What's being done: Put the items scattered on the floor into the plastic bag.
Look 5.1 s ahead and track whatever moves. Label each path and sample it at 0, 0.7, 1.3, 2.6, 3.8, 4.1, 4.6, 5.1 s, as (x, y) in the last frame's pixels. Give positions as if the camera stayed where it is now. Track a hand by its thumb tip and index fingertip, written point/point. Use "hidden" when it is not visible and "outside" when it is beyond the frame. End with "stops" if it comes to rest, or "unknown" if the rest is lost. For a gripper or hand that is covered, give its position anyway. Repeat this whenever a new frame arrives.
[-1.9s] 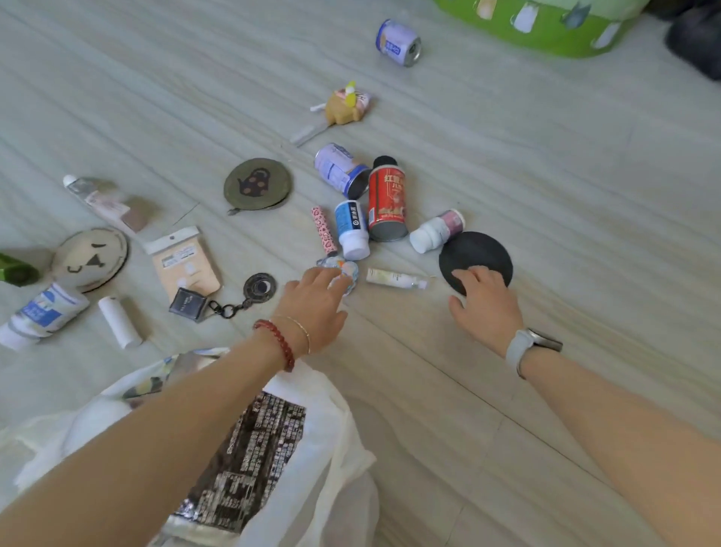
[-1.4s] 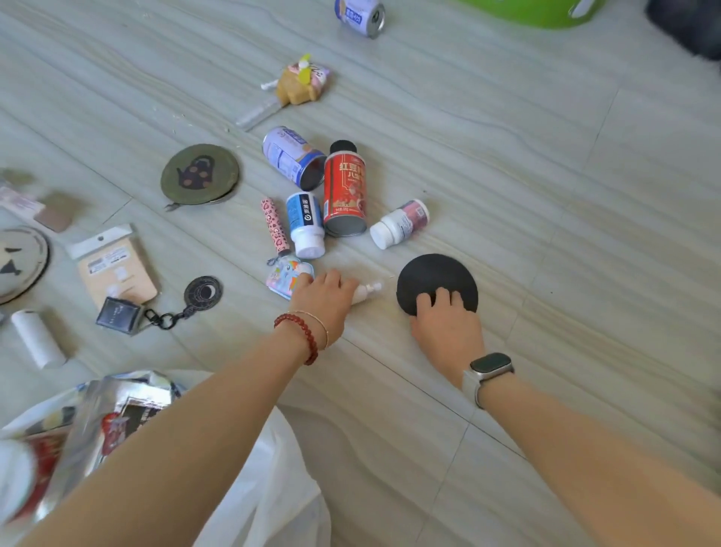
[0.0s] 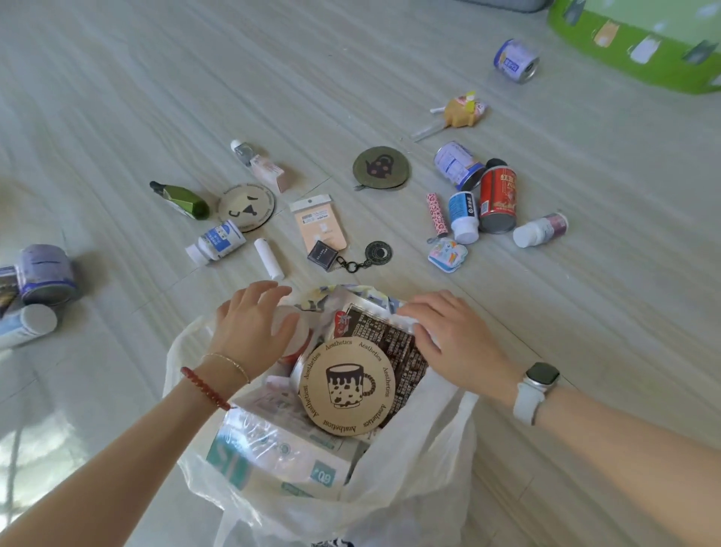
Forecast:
white plastic bag: (327, 423) (327, 423) (327, 423) (342, 420) (343, 400) stops
small blue pony tin: (447, 255) (455, 253) (438, 235) (361, 391) stops
white pill bottle with pink label: (541, 230) (544, 231) (510, 267) (408, 385) stops
white cylindrical stick: (268, 259) (268, 259) (268, 259) (268, 259) (268, 244) (270, 216) (315, 307) (308, 375)
black keychain with square and round charms: (349, 258) (349, 258) (349, 258) (349, 258) (357, 260) (365, 249) (376, 257) (385, 358)
left hand: (299, 311)/(290, 287) (458, 245)/(439, 231) (450, 236)/(434, 203) (250, 321)/(252, 323) (271, 265)/(272, 256) (272, 224)/(267, 200) (297, 320)/(316, 296) (294, 337)/(301, 329)
right hand: (417, 320)/(400, 312) (547, 252)/(537, 229) (496, 267)/(509, 254) (399, 298)/(401, 299) (342, 269)/(328, 256) (353, 245)/(356, 231) (369, 218)/(361, 188) (346, 321)/(343, 316)

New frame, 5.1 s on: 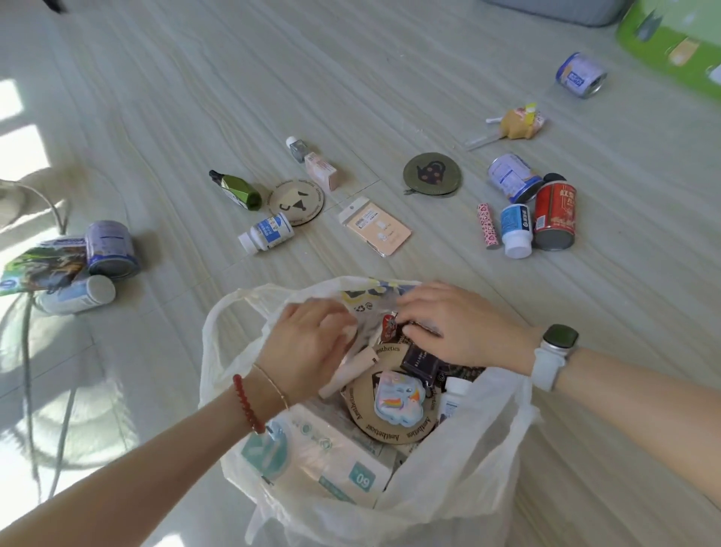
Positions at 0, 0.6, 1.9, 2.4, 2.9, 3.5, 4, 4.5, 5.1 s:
white plastic bag: (372, 417) (372, 417) (372, 417) (372, 417) (367, 411) (386, 356) (386, 353) (406, 341) (406, 341)
white pill bottle with blue and white label: (266, 233) (264, 231) (365, 367) (359, 367) (398, 312) stops
flat peach packet: (375, 226) (371, 222) (432, 297) (416, 327) (451, 279) stops
left hand: (342, 333)/(349, 326) (288, 239)/(274, 210) (382, 389)/(361, 339) (361, 386)/(345, 342) (306, 301)/(291, 296) (339, 257)/(330, 284) (319, 271)/(320, 262) (371, 293)/(346, 257) outside
right hand: (398, 322)/(391, 317) (371, 254)/(383, 221) (477, 288)/(460, 278) (431, 368)/(433, 357) (480, 332)/(497, 329) (524, 256)/(522, 240) (476, 363)/(466, 370) (457, 360)/(437, 338) outside/(652, 99)

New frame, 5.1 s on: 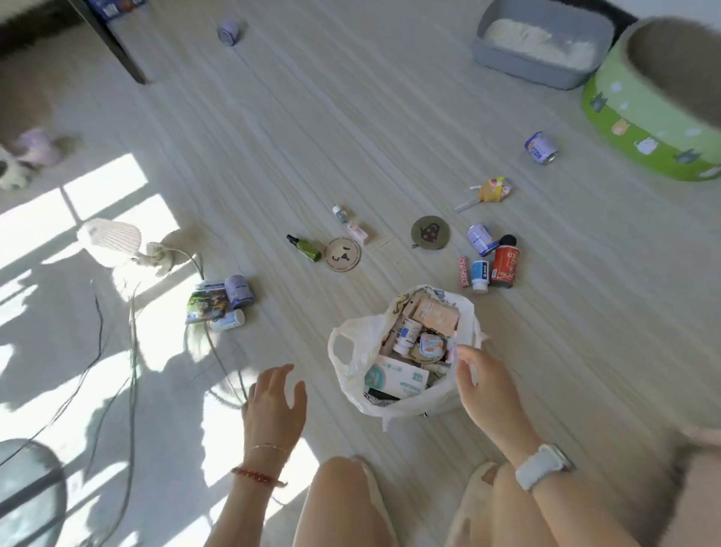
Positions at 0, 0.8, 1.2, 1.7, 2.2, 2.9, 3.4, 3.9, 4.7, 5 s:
small pink box: (357, 232) (357, 232) (357, 232) (357, 232) (357, 232) (357, 232) (356, 237) (380, 260) (411, 323) (411, 323)
green pump bottle: (305, 248) (305, 248) (305, 248) (305, 248) (305, 248) (305, 248) (307, 251) (336, 276) (395, 350) (395, 350)
left hand: (299, 386)/(292, 367) outside outside outside outside (335, 106)/(349, 122) (343, 238)/(364, 240) (380, 262)/(391, 266) (416, 316)/(434, 325) (375, 268)/(385, 277)
right hand: (460, 361)/(452, 348) (216, 218)/(232, 206) outside outside outside (263, 137)/(273, 159) (318, 247)/(314, 259) (339, 277)/(341, 284) (392, 333)/(403, 349) (355, 280)/(363, 284)

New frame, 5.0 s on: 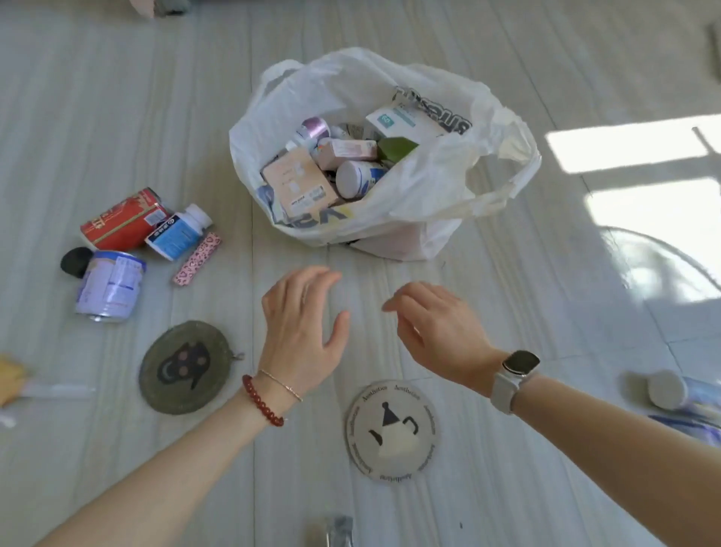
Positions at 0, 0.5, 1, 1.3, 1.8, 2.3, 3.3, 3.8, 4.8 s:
small clear bottle with white round cap: (339, 532) outside (326, 385) (299, 146) hidden hidden hidden hidden hidden
beige kettle-print coaster: (391, 431) (390, 436) (407, 371) (416, 129) (396, 130) (421, 132) stops
lavender can with blue rim: (697, 462) (697, 462) (697, 462) (697, 462) (697, 462) (697, 462) (546, 401) (514, 379) (275, 178)
flat printed pet-food pouch: outside outside outside outside outside outside (617, 459) (540, 439) (364, 131)
left hand: (343, 308)/(337, 273) outside/(365, 542) (348, 400)/(324, 376) (314, 135)/(287, 183) (360, 155)/(330, 130) (503, 361)/(510, 333) (571, 396)/(542, 350) (529, 400)/(507, 324) (303, 164)/(269, 140)
right hand: (402, 307)/(386, 299) (396, 408)/(397, 377) (426, 342)/(410, 342) (465, 119)/(471, 105) (442, 149)/(426, 113) (582, 407)/(560, 364) (629, 484)/(633, 438) (571, 438)/(574, 430) (408, 194)/(407, 141)

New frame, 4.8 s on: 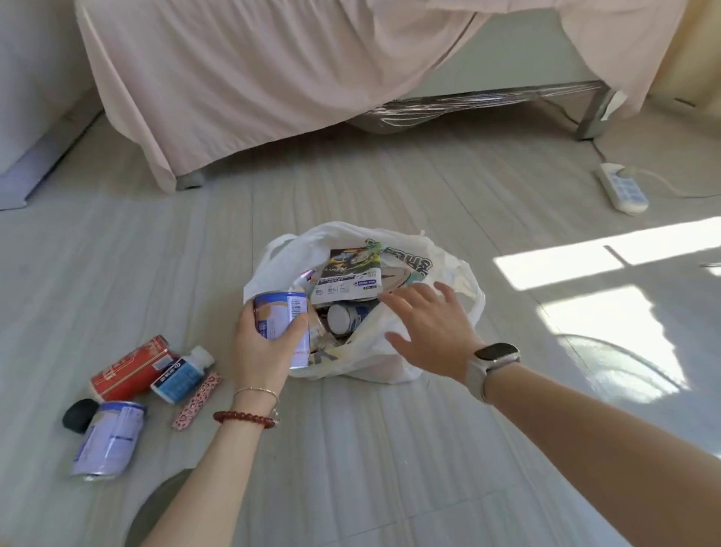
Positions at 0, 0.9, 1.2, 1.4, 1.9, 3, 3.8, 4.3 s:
white plastic bag: (363, 302) (371, 308) (364, 313) (365, 311) (354, 324) stops
lavender can with blue rim: (282, 328) (355, 336) (372, 381) stops
white bottle with pale blue label: hidden hidden hidden hidden (718, 510) (362, 329) (341, 380) (330, 408)
olive green teapot-print coaster: (158, 508) (158, 508) (158, 508) (158, 508) (158, 508) (158, 508) (158, 508) (169, 530)
left hand: (303, 313)/(276, 296) (361, 348)/(341, 321) (364, 368)/(351, 361) (341, 372)/(332, 382) outside/(485, 482) (317, 396)/(283, 387) (296, 407)/(306, 408) outside
right hand: (388, 328)/(383, 287) (437, 360)/(448, 359) (442, 355)/(451, 354) (453, 360)/(451, 355) (645, 519)/(626, 453) (365, 341)/(356, 299) (332, 393)/(316, 372) (190, 517)/(230, 471)

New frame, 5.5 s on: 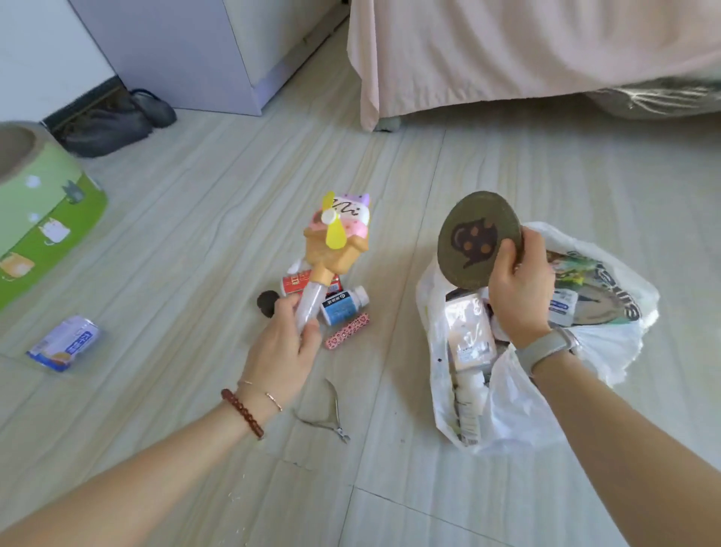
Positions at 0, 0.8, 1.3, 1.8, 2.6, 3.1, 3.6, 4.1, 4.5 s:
white plastic bag: (530, 333) (530, 333) (536, 340) (540, 335) (530, 331) (531, 331) (536, 339) (579, 343) (579, 343)
olive green teapot-print coaster: (479, 240) (570, 291) stops
ice-cream-shaped toy fan: (332, 246) (496, 267) (587, 352) (639, 363) (648, 357) stops
left hand: (312, 314)/(302, 298) (471, 314)/(461, 292) (526, 383)/(532, 358) (637, 399)/(634, 372) (534, 367)/(514, 375) (559, 360)/(539, 358) (582, 370)/(556, 363) (388, 335)/(385, 331) (287, 349)/(260, 322)
right hand: (507, 239)/(505, 231) (545, 355)/(536, 328) (690, 376)/outside outside outside (604, 382)/(614, 395) (637, 377)/(625, 383) (478, 317)/(464, 303) (323, 425)/(348, 392)

